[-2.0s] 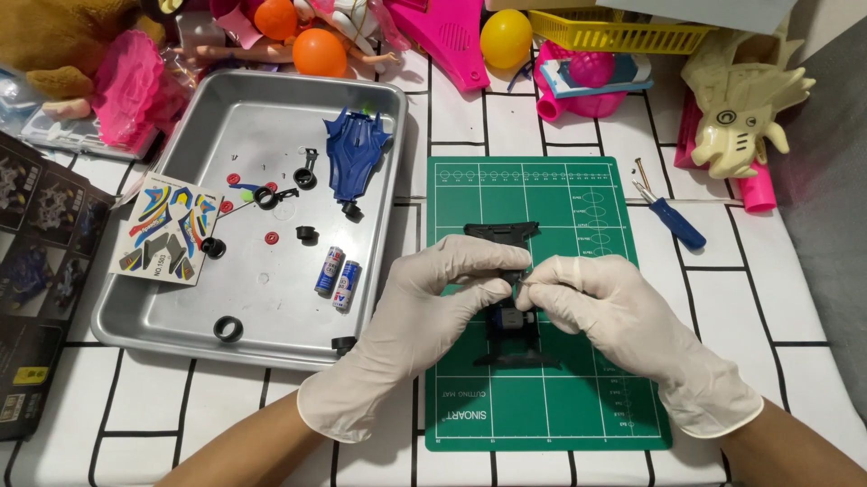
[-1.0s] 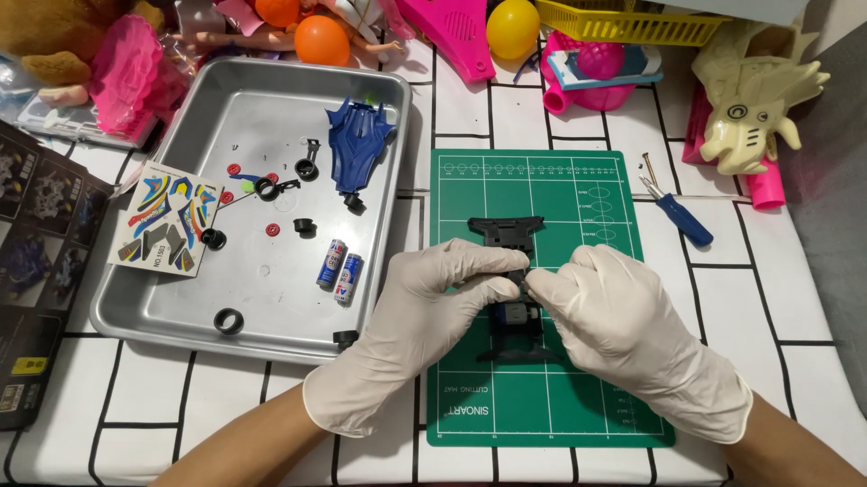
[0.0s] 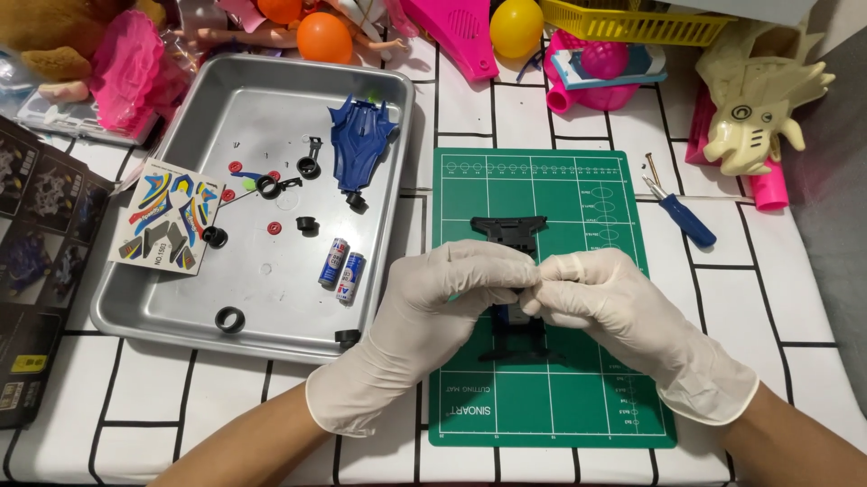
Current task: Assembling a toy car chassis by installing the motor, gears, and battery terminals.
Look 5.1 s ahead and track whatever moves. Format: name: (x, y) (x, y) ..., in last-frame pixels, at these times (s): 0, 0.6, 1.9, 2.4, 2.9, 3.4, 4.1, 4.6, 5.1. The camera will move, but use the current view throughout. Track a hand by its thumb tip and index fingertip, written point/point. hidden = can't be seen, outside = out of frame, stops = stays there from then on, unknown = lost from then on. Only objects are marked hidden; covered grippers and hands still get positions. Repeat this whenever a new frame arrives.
metal axle with black wheel hub: (523, 289) (522, 282) (527, 292) (518, 285) (534, 250) (529, 256) (551, 270) (541, 280) (538, 285)
black rubber tire: (309, 168) (309, 168) (309, 168) (309, 168) (308, 168) (380, 201) (530, 268) (529, 280) (527, 286)
left hand: (507, 299)/(524, 279) (521, 303)/(518, 266) (523, 313)/(528, 278) (508, 303)/(531, 278) (298, 185)/(315, 146) (302, 182)/(318, 173) (539, 282)/(544, 231) (539, 302)/(538, 253) (532, 302)/(531, 254)
right hand: (532, 293)/(524, 308) (551, 281)/(529, 271) (532, 299)/(527, 312) (525, 296)/(525, 278) (543, 263)/(537, 261) (538, 263)/(524, 259) (561, 267)/(548, 268) (551, 277)/(532, 280) (546, 283)/(526, 282)

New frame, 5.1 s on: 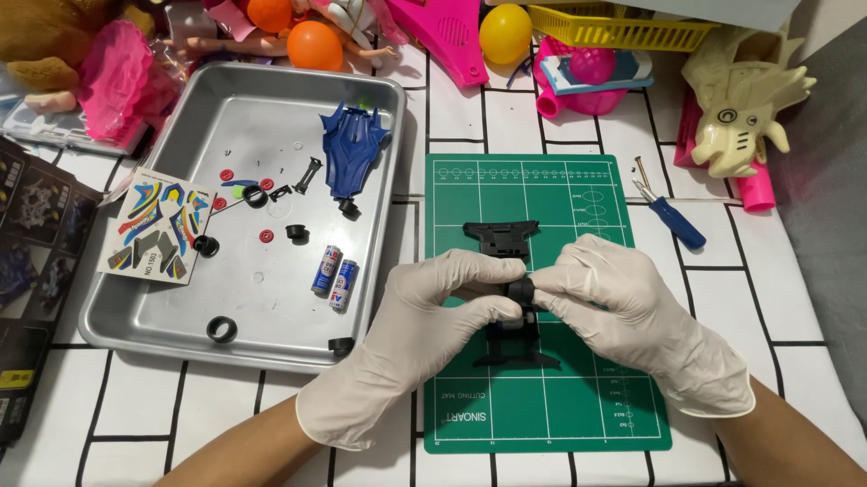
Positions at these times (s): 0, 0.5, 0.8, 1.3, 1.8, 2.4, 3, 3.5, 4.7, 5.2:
left hand: (523, 306)/(521, 259) (525, 307)/(520, 258) (525, 311)/(525, 268) (524, 309)/(520, 264) (525, 303)/(518, 258) (524, 300)/(519, 259) (521, 302)/(520, 260) (520, 305)/(521, 266) (517, 313)/(516, 276) (516, 316)/(516, 281)
right hand: (537, 288)/(517, 286) (539, 288)/(517, 288) (540, 288)/(520, 289) (544, 281)/(518, 279) (542, 277)/(517, 277) (539, 281)/(515, 278) (537, 280)/(514, 276) (538, 280)/(513, 278) (544, 285)/(536, 285) (538, 289)/(531, 286)

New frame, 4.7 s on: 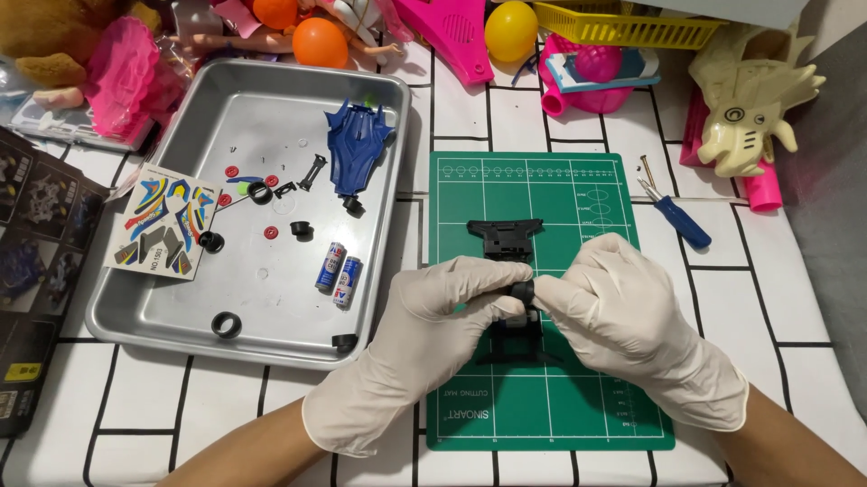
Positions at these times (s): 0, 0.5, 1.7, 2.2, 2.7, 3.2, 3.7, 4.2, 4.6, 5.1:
metal axle with black wheel hub: (530, 291) (529, 294) (534, 280) (533, 289) (530, 290) (529, 292) (528, 293) (526, 295) (527, 289) (527, 273)
black rubber tire: (520, 291) (521, 295) (526, 280) (526, 288) (524, 290) (524, 292) (522, 293) (520, 295) (522, 289) (520, 272)
left hand: (521, 310)/(521, 273) (520, 314)/(520, 279) (517, 297)/(516, 261) (518, 307)/(512, 284) (516, 312)/(509, 286) (516, 313)/(510, 287) (516, 317)/(509, 292) (519, 317)/(505, 300) (520, 309)/(512, 288) (512, 288)/(523, 249)

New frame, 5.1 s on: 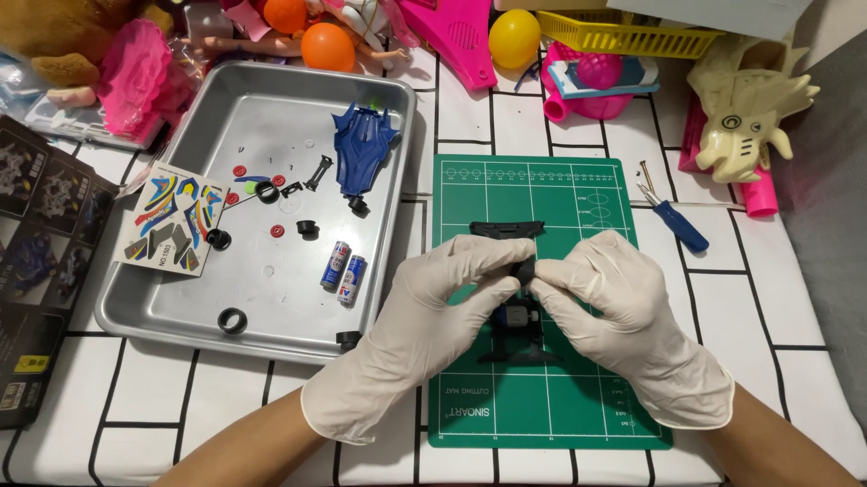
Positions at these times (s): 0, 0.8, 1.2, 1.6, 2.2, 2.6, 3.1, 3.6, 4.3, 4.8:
metal axle with black wheel hub: (530, 272) (527, 273) (560, 263) (563, 258) (566, 225) (569, 214) (572, 286) (563, 327) stops
black rubber tire: (523, 271) (519, 271) (518, 269) (531, 273) (596, 229) (596, 227) (610, 281) hidden hidden hidden
left hand: (514, 286)/(526, 248) (523, 294)/(520, 249) (517, 280)/(517, 255) (501, 275)/(502, 238) (248, 185)/(257, 179) (236, 189)/(256, 183) (488, 271)/(508, 283) (521, 324)/(518, 328) (516, 302)/(524, 324) (513, 297)/(522, 326)
right hand: (535, 276)/(538, 272) (528, 282)/(533, 275) (526, 292)/(531, 261) (532, 287)/(545, 263) (585, 229)/(570, 219) (584, 229)/(573, 214) (603, 295)/(581, 282) (596, 322)/(592, 331) stops

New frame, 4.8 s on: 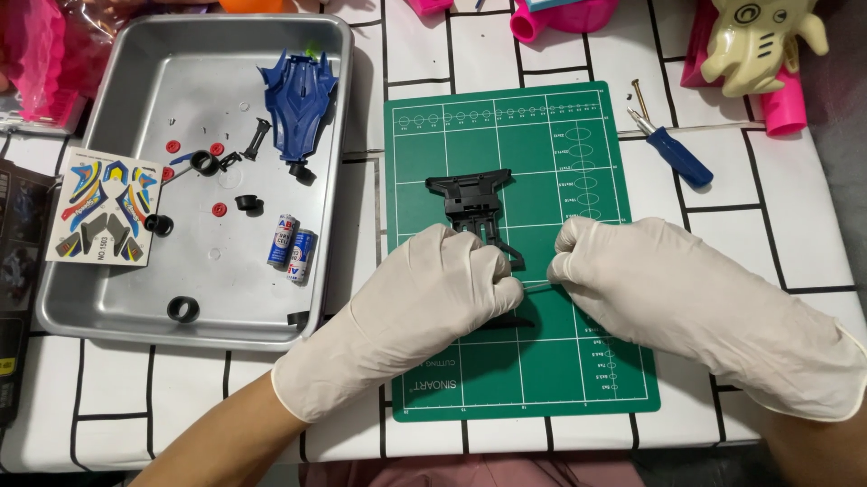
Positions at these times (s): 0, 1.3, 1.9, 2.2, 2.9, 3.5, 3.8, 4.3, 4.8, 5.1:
black toy car chassis with motor: (478, 239) (478, 239) (478, 239) (478, 239) (472, 239) (454, 224) (452, 220) (446, 215) stops
metal axle with black wheel hub: (539, 284) (532, 286) (529, 287) (524, 289) (500, 282) (500, 278) (498, 273) (483, 270) stops
left hand: (471, 259)/(479, 292) (503, 326)/(501, 276) (496, 304)/(496, 283) (497, 314)/(501, 274) (472, 293)/(447, 223) (471, 277)/(453, 232) (474, 273)/(457, 226) (466, 273)/(450, 213) stops
right hand: (573, 278)/(576, 290) (562, 282)/(563, 291) (559, 288)/(559, 297) (544, 289)/(558, 298) (528, 289)/(545, 296) (533, 283)/(523, 281) (539, 273)/(519, 268) (502, 275)/(491, 265) (492, 275)/(482, 267) (498, 271)/(484, 262)

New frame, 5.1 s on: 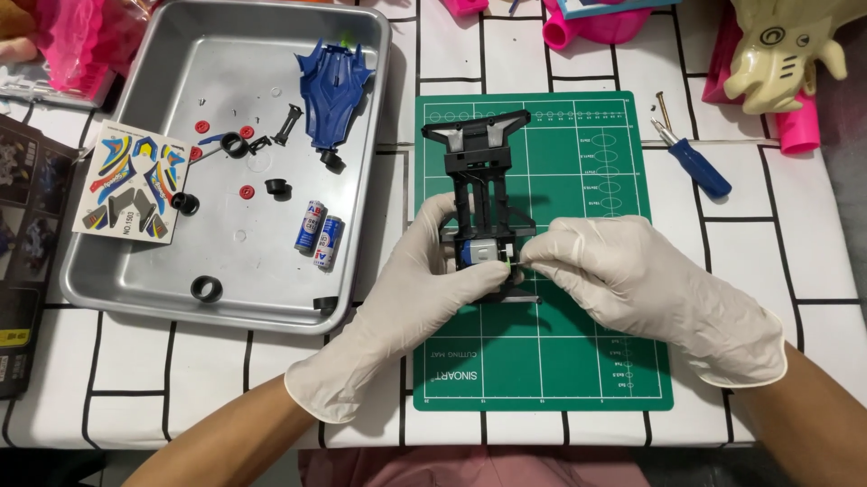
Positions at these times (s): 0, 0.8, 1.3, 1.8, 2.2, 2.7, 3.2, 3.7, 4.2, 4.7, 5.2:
black toy car chassis with motor: (482, 211) (477, 212) (466, 201) (466, 202) (465, 206) (466, 207) (466, 208) (468, 210) stops
left hand: (503, 268)/(489, 205) (505, 268)/(485, 215) (497, 258)/(475, 211) (496, 259)/(474, 210) (499, 260)/(471, 213) (500, 263)/(473, 217) (499, 264)/(473, 222) (501, 265)/(476, 220) (501, 265)/(477, 215) (504, 271)/(479, 224) (502, 271)/(482, 221)
right hand: (536, 267)/(523, 258) (525, 270)/(521, 256) (554, 272)/(543, 249) (555, 267)/(541, 242) (556, 271)/(542, 246) (556, 271)/(544, 246) (553, 270)/(538, 247) (545, 256)/(533, 242) (542, 259)/(532, 245) (538, 268)/(524, 257) (530, 267)/(522, 258)

